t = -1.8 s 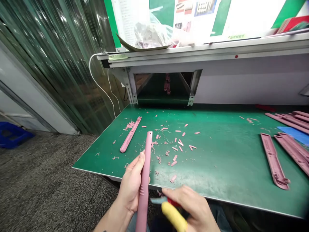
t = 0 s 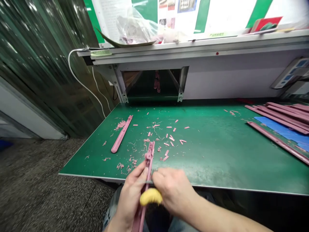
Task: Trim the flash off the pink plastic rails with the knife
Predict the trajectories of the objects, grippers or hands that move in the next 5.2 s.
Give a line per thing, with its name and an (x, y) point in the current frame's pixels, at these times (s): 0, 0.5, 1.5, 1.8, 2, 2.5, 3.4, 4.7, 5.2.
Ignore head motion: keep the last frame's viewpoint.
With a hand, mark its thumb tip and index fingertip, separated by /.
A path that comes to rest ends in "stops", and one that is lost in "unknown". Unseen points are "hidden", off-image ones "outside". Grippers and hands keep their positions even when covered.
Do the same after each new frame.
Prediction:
red-handled trimming knife: (152, 182) (154, 198) (159, 165) (156, 163) (163, 182) (150, 212) (172, 207) (163, 191) (159, 188)
pink plastic rail: (144, 190) (132, 189) (147, 184) (133, 182) (125, 181) (111, 186) (114, 175) (86, 208) (116, 188)
left hand: (150, 169)/(150, 162) (132, 152)/(133, 148) (143, 181)/(146, 172) unknown
right hand: (146, 189)/(156, 188) (153, 204)/(145, 197) (153, 170)/(156, 177) (158, 168)/(157, 170) (161, 187)/(151, 177) (148, 213)/(145, 216) (149, 213)/(152, 209) (166, 192)/(169, 197) (160, 183)/(166, 192)

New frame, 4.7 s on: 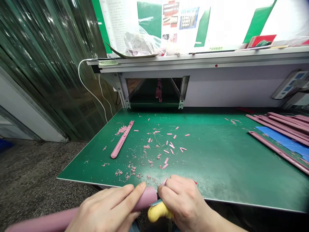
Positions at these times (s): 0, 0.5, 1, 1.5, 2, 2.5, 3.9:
red-handled trimming knife: (161, 200) (157, 196) (184, 171) (142, 230) outside (152, 227) hidden
pink plastic rail: (82, 215) (114, 195) (135, 183) (136, 178) (136, 181) (138, 177) (242, 150)
right hand: (164, 200)/(167, 206) (158, 191)/(164, 201) (177, 168)/(170, 174) outside outside outside/(146, 223) unknown

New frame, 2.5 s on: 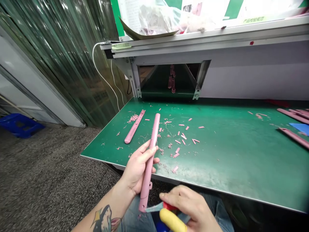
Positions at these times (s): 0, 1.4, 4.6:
red-handled trimming knife: (165, 206) hidden (181, 184)
pink plastic rail: (150, 162) (269, 149) (269, 149)
pink plastic rail: (135, 126) (135, 126) (155, 167)
left hand: (156, 148)/(154, 141) (147, 113)/(145, 113) (158, 141)/(160, 141)

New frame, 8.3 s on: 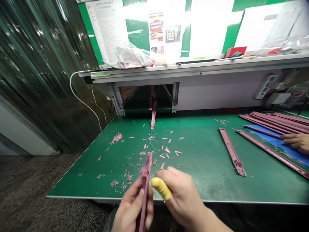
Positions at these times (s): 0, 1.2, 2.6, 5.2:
red-handled trimming knife: (160, 180) outside (175, 210) (185, 171)
pink plastic rail: (144, 197) (120, 187) (114, 193) (136, 192)
left hand: (142, 181)/(143, 170) (108, 152)/(112, 145) (134, 200)/(146, 191) (133, 193)/(135, 183)
right hand: (158, 183)/(160, 187) outside/(149, 226) (154, 224)/(160, 223) (177, 169)/(172, 177)

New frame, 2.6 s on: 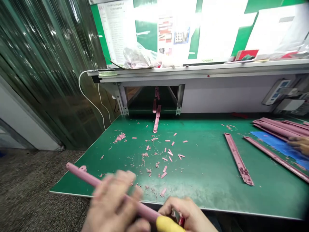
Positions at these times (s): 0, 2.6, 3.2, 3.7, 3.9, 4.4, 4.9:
red-handled trimming knife: (179, 218) (190, 176) outside outside outside outside hidden
pink plastic rail: (116, 195) (138, 196) (135, 190) (136, 191) (133, 192) (141, 195) (137, 187)
left hand: (135, 204)/(149, 196) (134, 197)/(136, 186) (135, 170)/(138, 168) (134, 171)/(144, 163) (133, 172)/(142, 163) (140, 173)/(149, 168) (145, 172)/(141, 161)
right hand: outside/(162, 231) (181, 175)/(175, 182) outside outside outside outside unknown

